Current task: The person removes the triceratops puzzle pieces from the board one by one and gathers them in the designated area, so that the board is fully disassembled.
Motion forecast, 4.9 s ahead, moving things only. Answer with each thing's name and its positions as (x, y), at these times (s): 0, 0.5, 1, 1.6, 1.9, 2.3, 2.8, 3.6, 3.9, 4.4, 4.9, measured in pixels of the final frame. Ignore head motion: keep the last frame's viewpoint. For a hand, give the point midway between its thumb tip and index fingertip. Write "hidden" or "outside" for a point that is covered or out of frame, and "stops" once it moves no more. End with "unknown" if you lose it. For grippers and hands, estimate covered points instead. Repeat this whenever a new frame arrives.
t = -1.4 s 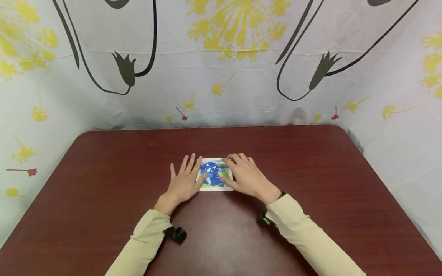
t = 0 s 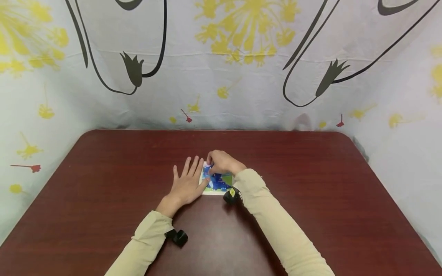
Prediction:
puzzle piece with pink sky and blue frill: (209, 169) (208, 170) (208, 169) (206, 170) (208, 169) (228, 158) (240, 166) stops
right hand: (213, 170) (212, 170) (212, 170) (210, 168) (211, 167) (233, 158) (246, 166) (244, 166) (245, 159) (222, 167) (217, 173)

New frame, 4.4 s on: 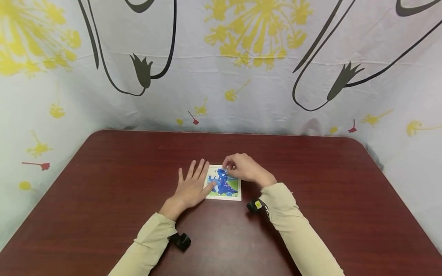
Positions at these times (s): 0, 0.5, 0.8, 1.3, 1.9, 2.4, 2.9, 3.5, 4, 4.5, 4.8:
blue puzzle piece with white horn: (223, 173) (222, 172) (222, 173) (223, 173) (223, 173) (234, 163) (260, 167) (259, 172) stops
right hand: (229, 171) (223, 176) (223, 177) (223, 175) (225, 173) (239, 165) (266, 167) (265, 172) (265, 171) (263, 167) (239, 177)

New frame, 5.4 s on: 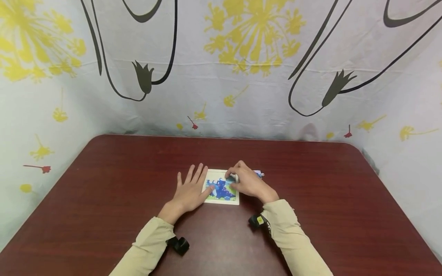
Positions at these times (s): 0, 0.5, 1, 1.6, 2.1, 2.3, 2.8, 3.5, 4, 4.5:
puzzle piece with dark green mountain: (231, 178) (231, 177) (230, 176) (231, 176) (269, 165) (273, 170) (270, 174) stops
right hand: (232, 182) (232, 178) (233, 178) (236, 175) (274, 166) (278, 170) (275, 174) (277, 171) (254, 174) (220, 187)

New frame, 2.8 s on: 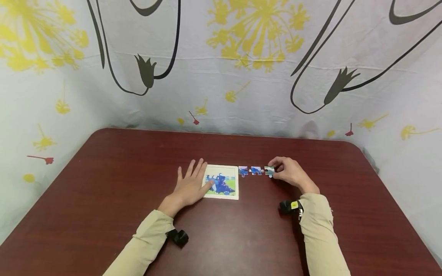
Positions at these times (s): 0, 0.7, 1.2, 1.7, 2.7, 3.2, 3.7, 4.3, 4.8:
light blue puzzle piece with dinosaur snout: (211, 180) (211, 180) (211, 180) (211, 180) (211, 180) (211, 181) (224, 172) (242, 180) (244, 183)
right hand: (275, 171) (277, 168) (254, 170) (220, 182) (217, 181) (218, 178) (232, 169) (252, 178) (255, 180)

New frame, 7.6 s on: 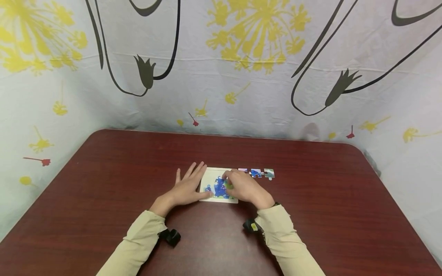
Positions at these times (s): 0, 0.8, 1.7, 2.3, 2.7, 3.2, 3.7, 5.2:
dark blue puzzle piece with dinosaur body: (220, 185) (219, 183) (253, 172) (259, 185) (258, 185) (257, 185) (257, 186) hidden
right hand: (228, 185) (225, 184) (258, 175) (265, 185) (265, 186) (264, 187) (266, 186) (234, 186)

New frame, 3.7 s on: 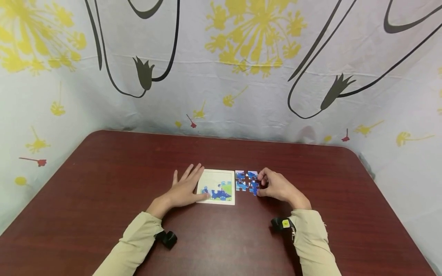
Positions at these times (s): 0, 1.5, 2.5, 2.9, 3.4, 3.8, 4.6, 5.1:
light green puzzle piece with grass: (227, 188) (226, 186) (230, 178) (259, 182) (268, 187) stops
right hand: (263, 187) (231, 187) (239, 180) (266, 183) (275, 188) (276, 188) (274, 182) (215, 195)

